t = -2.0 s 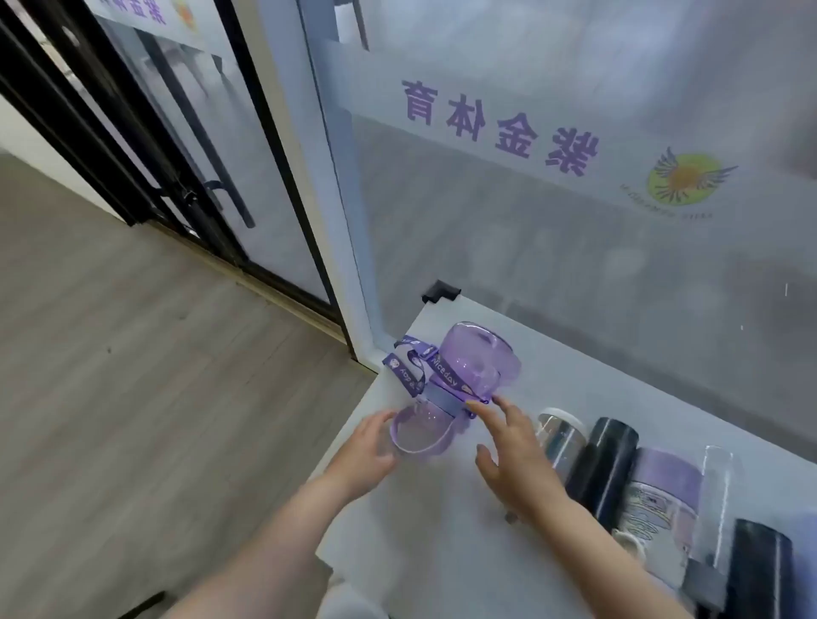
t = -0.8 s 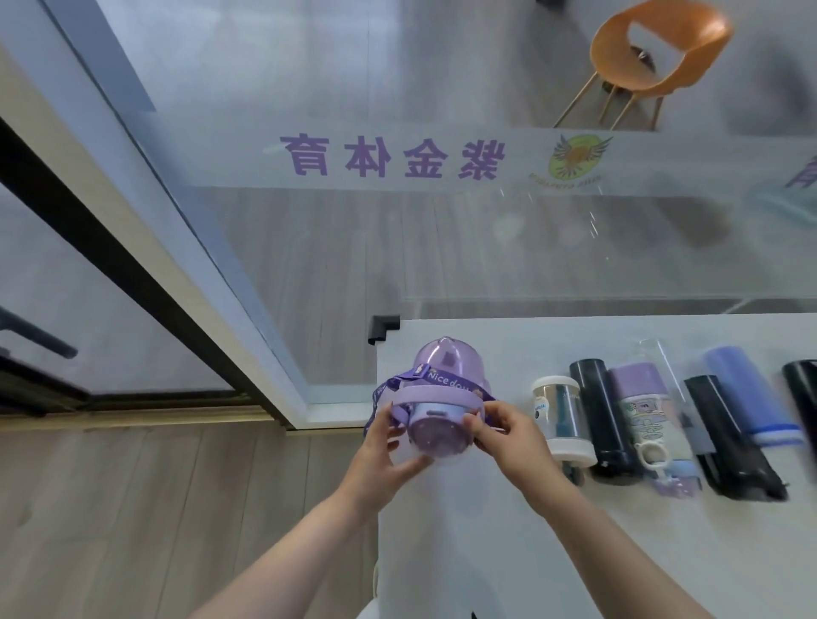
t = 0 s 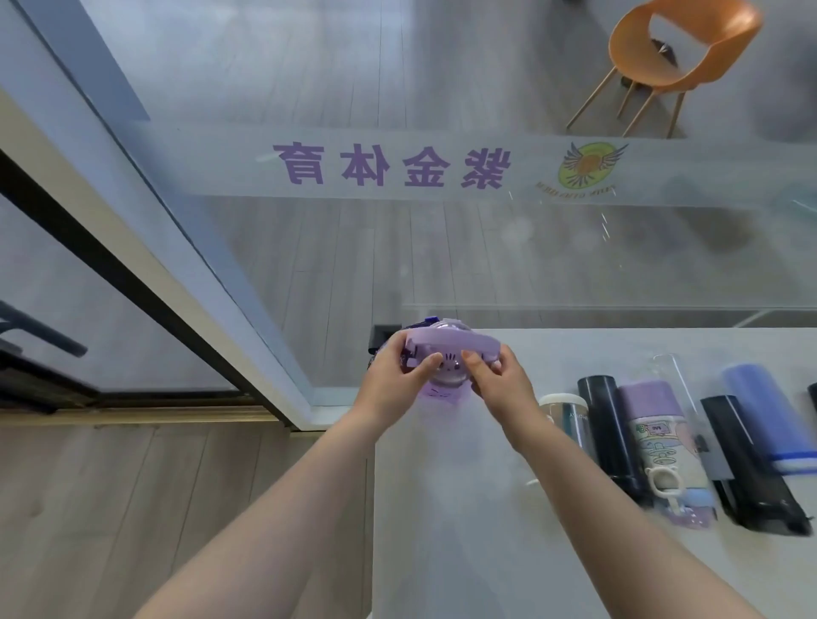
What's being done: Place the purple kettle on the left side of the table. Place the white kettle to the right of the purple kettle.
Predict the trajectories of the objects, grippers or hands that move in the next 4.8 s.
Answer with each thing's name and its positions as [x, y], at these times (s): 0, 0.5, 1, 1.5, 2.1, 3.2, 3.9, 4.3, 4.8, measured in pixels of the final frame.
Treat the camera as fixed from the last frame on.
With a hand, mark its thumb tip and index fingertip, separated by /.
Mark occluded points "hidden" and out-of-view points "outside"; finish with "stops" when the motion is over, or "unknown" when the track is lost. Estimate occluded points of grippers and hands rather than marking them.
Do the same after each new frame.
purple cat-face kettle with strap: [444, 357] [435, 324] stops
white kettle with ring loop: [569, 426] [569, 426] [569, 426] [564, 431] [564, 435] [542, 423] [539, 423] [525, 392] [510, 325]
left hand: [437, 356]/[430, 341] [428, 307]/[414, 299] [432, 333]/[396, 304] [403, 438]/[371, 404] stops
right hand: [462, 351]/[470, 348] [451, 297]/[454, 302] [472, 336]/[492, 322] [557, 458]/[573, 435] [531, 478]/[562, 441] [522, 436]/[527, 409] [535, 438]/[578, 401] [512, 413]/[555, 372] [495, 337]/[537, 303]

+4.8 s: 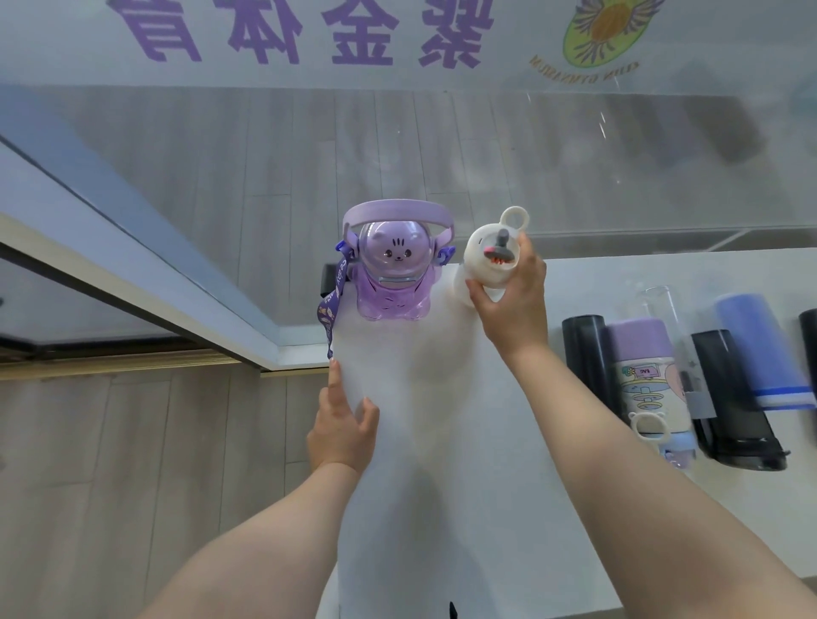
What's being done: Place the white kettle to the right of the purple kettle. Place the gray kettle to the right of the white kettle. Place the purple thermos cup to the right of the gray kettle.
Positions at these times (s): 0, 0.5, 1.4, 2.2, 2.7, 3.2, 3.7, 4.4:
dark gray kettle: [591, 361] [591, 361] [609, 396] [617, 389] [614, 307] [581, 245] [569, 242] [569, 242]
left hand: [362, 401]/[331, 361] [364, 399]/[333, 360] [464, 437]/[437, 401] stops
right hand: [469, 279]/[521, 234] [496, 314]/[547, 263] [611, 414]/[553, 382] [595, 408]/[593, 347] [592, 344]/[585, 307] [571, 280]/[557, 250] [614, 302]/[596, 252] [651, 396]/[609, 373]

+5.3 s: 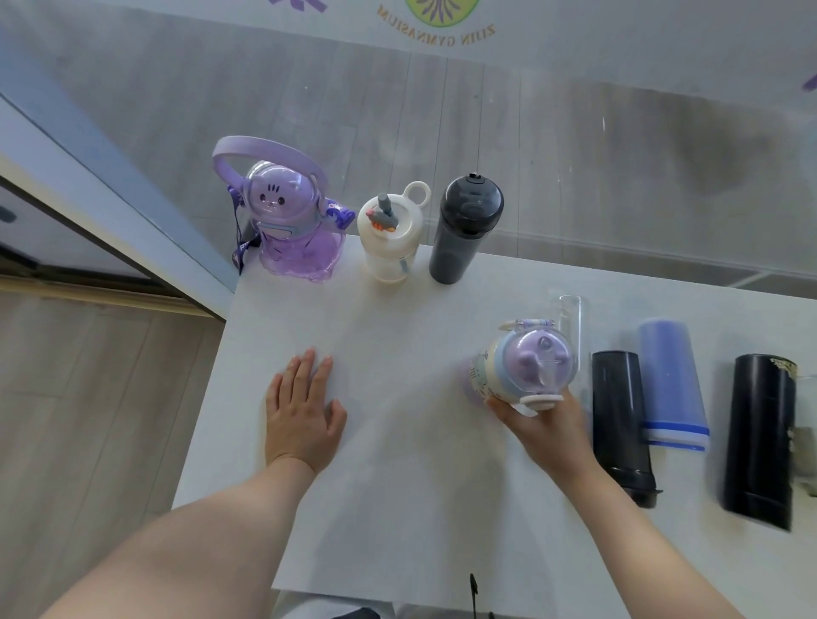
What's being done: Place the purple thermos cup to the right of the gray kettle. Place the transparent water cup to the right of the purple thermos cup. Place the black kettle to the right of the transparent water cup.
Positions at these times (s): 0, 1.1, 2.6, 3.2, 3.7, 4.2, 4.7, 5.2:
purple cartoon thermos cup: [525, 365] [528, 233] stops
transparent water cup with gray lid: [572, 334] [572, 334] [674, 373] [637, 308] [602, 246] [587, 236] stops
left hand: [332, 403]/[325, 363] [332, 403]/[324, 362] [364, 401]/[345, 364] [479, 397]/[467, 359] stops
right hand: [491, 402]/[513, 374] [498, 264]/[532, 243] [635, 367]/[694, 325] [618, 320]/[657, 259] [601, 258]/[645, 194] [592, 251]/[660, 181] [647, 388]/[617, 357] [656, 435]/[599, 393]

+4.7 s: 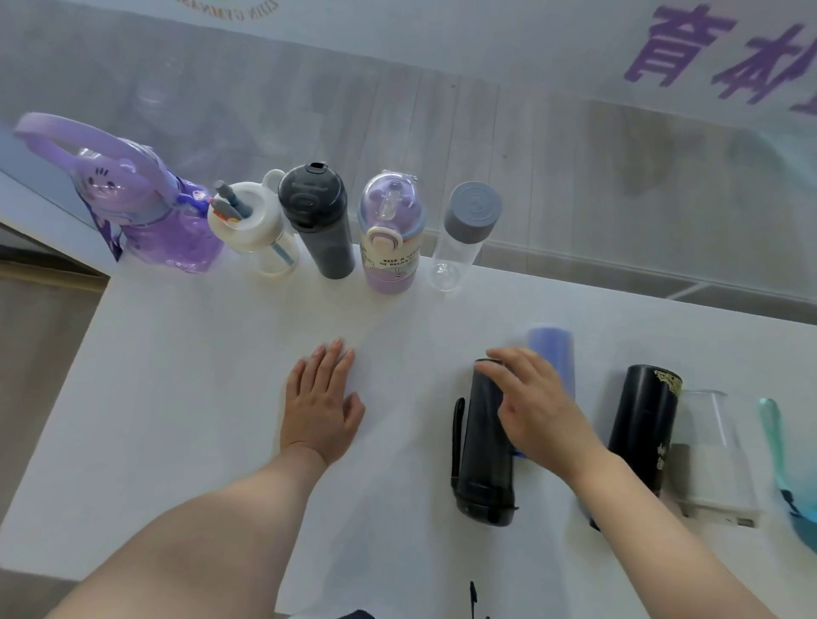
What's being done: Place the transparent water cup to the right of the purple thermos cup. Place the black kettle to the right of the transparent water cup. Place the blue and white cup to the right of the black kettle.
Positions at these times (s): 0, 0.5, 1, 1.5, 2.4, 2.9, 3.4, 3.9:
black kettle with strap: [486, 442] [482, 439] [461, 425] [503, 382] [528, 252] stops
blue and white cup: [551, 370] [551, 370] [551, 370] [551, 370] [551, 370] [551, 370] [551, 370] [538, 399]
right hand: [513, 397]/[481, 363] [527, 446]/[469, 400] [472, 444]/[483, 372] [458, 406]/[474, 407] [485, 269]/[526, 269] [477, 272]/[520, 268] [551, 378]/[539, 344] [576, 428]/[527, 383]

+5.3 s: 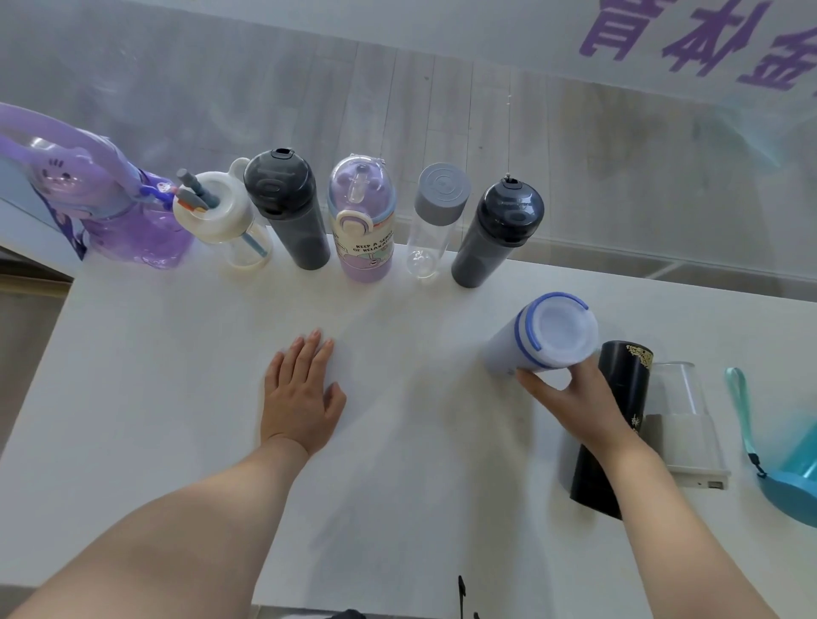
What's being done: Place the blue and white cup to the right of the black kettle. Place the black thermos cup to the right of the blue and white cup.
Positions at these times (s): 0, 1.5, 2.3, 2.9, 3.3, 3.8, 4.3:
blue and white cup: [545, 334] [560, 244] [552, 248] stops
black thermos cup with gold trim: [614, 421] [614, 421] [614, 430] [614, 430] [640, 432] [711, 437] [717, 377]
left hand: [331, 386]/[326, 344] [330, 386]/[327, 345] [336, 385]/[327, 343] [615, 523]/[587, 458] [643, 508]/[604, 441] [782, 483]/[761, 405] [565, 410]/[521, 366]
right hand: [519, 372]/[537, 330] [519, 286]/[565, 260] [645, 474]/[606, 425] [630, 479]/[605, 431] [616, 481]/[621, 423] [676, 461]/[708, 404] [683, 407]/[724, 398]

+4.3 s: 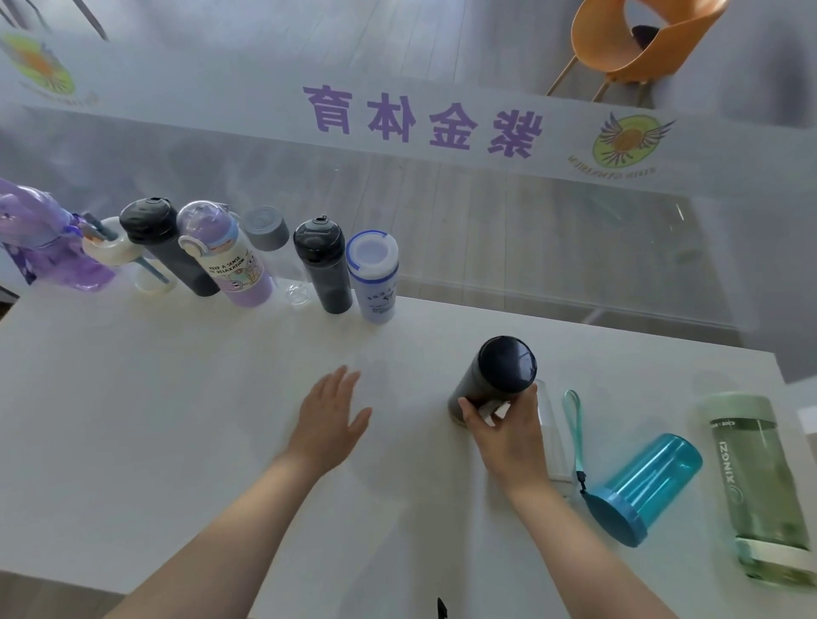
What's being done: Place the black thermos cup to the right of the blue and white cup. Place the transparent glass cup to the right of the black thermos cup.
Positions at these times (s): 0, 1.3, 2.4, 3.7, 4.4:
black thermos cup with gold trim: [494, 378] [441, 270] stops
glass cup with beige sleeve and lid: [551, 440] [551, 440] [451, 432] [503, 304] [497, 298]
left hand: [369, 406]/[353, 374] [332, 424]/[329, 390] stops
right hand: [461, 403]/[497, 395] [411, 296]/[456, 275] [466, 449]/[439, 414] [476, 319]/[506, 303] [466, 362]/[510, 343]

